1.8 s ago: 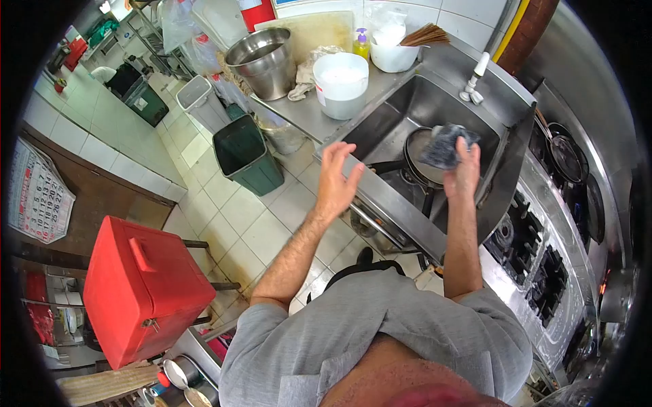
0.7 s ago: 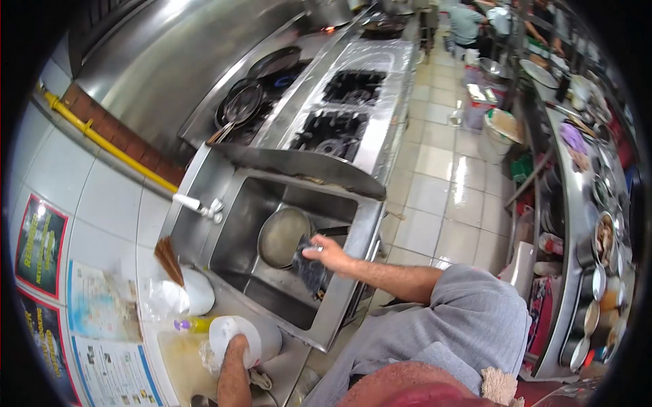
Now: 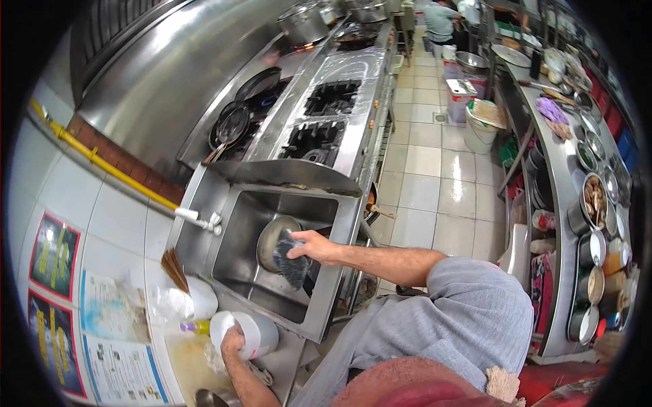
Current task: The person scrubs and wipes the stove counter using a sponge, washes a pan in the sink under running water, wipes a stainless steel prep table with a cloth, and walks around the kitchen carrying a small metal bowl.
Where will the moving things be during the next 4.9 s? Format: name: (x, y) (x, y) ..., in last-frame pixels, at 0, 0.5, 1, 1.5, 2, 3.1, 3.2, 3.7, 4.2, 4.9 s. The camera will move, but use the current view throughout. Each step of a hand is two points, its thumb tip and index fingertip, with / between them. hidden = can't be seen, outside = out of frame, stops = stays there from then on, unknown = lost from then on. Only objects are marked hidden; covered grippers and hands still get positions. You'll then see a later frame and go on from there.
green soapy sponge: (286, 238) (188, 299) (200, 301) (211, 303) (295, 208) (444, 129) (433, 127) (392, 97) (378, 62) (351, 76)
dark scouring pad: (290, 264) (202, 319) (223, 331) (241, 341) (221, 332) (415, 112) (411, 114) (381, 96) (372, 62) hidden
left hand: (242, 335)/(241, 331) (240, 342)/(235, 334) (226, 347)/(225, 344) (231, 344)/(228, 341) (220, 334)/(215, 322) (414, 115)/(405, 106) (409, 116)/(401, 108) (368, 132)/(356, 128) (353, 131)/(342, 133) (341, 128)/(336, 138)
right hand: (289, 257)/(285, 239) (202, 320)/(193, 310) (242, 337)/(239, 337) (212, 299)/(202, 292) (320, 178)/(292, 196) (447, 116)/(438, 120) (432, 116)/(426, 120) (385, 93)/(384, 93) (373, 57)/(373, 59) (354, 74)/(346, 75)

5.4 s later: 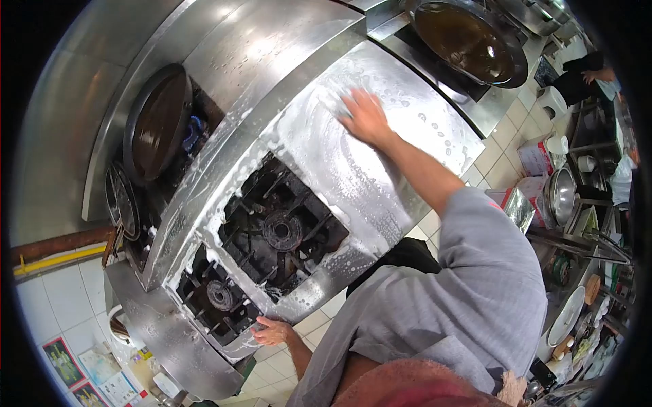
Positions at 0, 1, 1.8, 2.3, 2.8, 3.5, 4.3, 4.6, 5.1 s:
green soapy sponge: (341, 106) (451, 133) (285, 162) (378, 245) (318, 91) (431, 107) (400, 206) (354, 255) (393, 221)
right hand: (343, 118)/(346, 96) (438, 139)/(451, 122) (286, 172)/(285, 159) (379, 254)/(374, 240) (311, 99)/(317, 85) (422, 112)/(433, 99) (391, 212)/(400, 200) (360, 256)/(367, 241) (381, 231)/(394, 215)

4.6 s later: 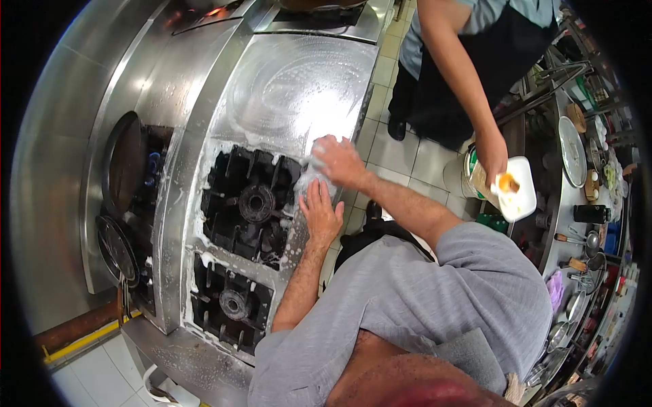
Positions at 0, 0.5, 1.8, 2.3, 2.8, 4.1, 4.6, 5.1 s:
green soapy sponge: (314, 171) (328, 124) (246, 86) (288, 152) (284, 154) (274, 371) outside (134, 343)
left hand: (340, 205)/(323, 182) (345, 177)/(329, 148) (345, 178)/(325, 169) (332, 248)/(314, 253) (378, 301)/(367, 307) (348, 397)/(341, 401) outside outside
right hand: (319, 168)/(317, 152) (324, 138)/(325, 119) (246, 91)/(238, 84) (293, 155)/(283, 150) (289, 157)/(280, 151) (282, 368)/(271, 372) outside (138, 352)/(134, 343)

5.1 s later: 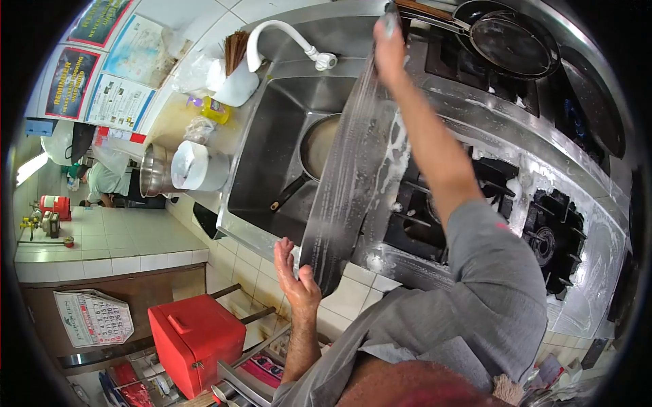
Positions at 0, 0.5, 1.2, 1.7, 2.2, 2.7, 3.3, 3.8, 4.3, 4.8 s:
green soapy sponge: (388, 22) (392, 129) (379, 69) (580, 168) (476, 102) (531, 126) (582, 169) (572, 173) (561, 176) (551, 180)
left hand: (309, 267)/(276, 244) (303, 273)/(280, 233) (318, 257)/(276, 234) (325, 257)/(291, 231) (325, 255)/(290, 232) (318, 256)/(290, 237) (320, 259)/(295, 237) (321, 258)/(289, 237) (318, 259)/(290, 240) (321, 259)/(295, 241)
right hand: (375, 27)/(383, 22) (380, 129)/(391, 117) (355, 75)/(372, 60) (579, 173)/(583, 159) (468, 108)/(466, 95) (524, 131)/(531, 115) (585, 174)/(587, 158) (491, 102)/(510, 138) (584, 159)/(579, 180) (556, 187)/(552, 173)

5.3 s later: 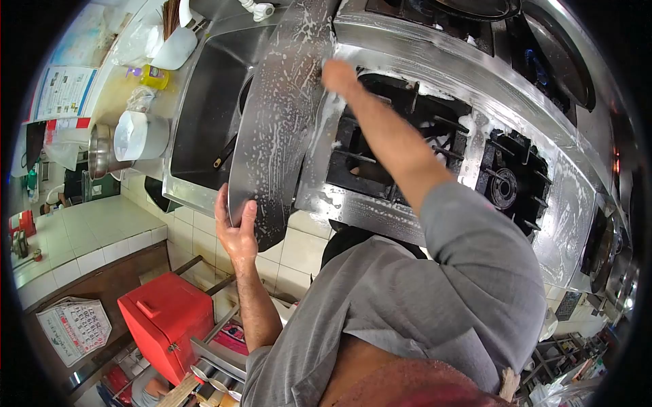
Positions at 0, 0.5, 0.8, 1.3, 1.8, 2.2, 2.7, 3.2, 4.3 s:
green soapy sponge: hidden hidden hidden hidden (334, 98) (332, 102) (329, 107) (306, 153) hidden
left hand: (252, 202)/(226, 188) (252, 211)/(227, 185) (260, 220)/(221, 183) (258, 209)/(230, 176) (261, 211)/(233, 177) (261, 212)/(234, 178) (262, 215)/(236, 182) (263, 215)/(234, 182) (259, 219)/(234, 189)
right hand: (327, 76)/(328, 77) (327, 78)/(332, 75) (301, 179)/(306, 174) (315, 135)/(319, 133) (320, 112)/(321, 103) (316, 132)/(317, 121) (321, 127)/(321, 113) (311, 164)/(311, 144) (321, 121)/(321, 113)

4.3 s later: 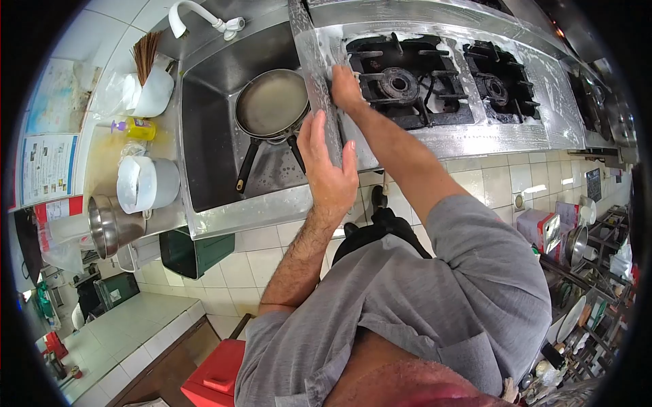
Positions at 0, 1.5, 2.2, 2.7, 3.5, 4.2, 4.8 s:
green soapy sponge: hidden hidden (480, 110) (467, 71) (442, 17) (477, 30) (500, 41)
left hand: (352, 144)/(319, 114) (353, 158)/(335, 132) (351, 123)/(330, 90) (333, 113)/(295, 101) (335, 78)/(295, 52) (326, 85)/(287, 62) (337, 88)/(290, 78)
right hand: (338, 84)/(335, 77) (436, 145)/(444, 133) (482, 119)/(479, 109) (414, 27)/(411, 26) (445, 20)/(443, 13) (380, 31)/(370, 31) (506, 43)/(499, 38)

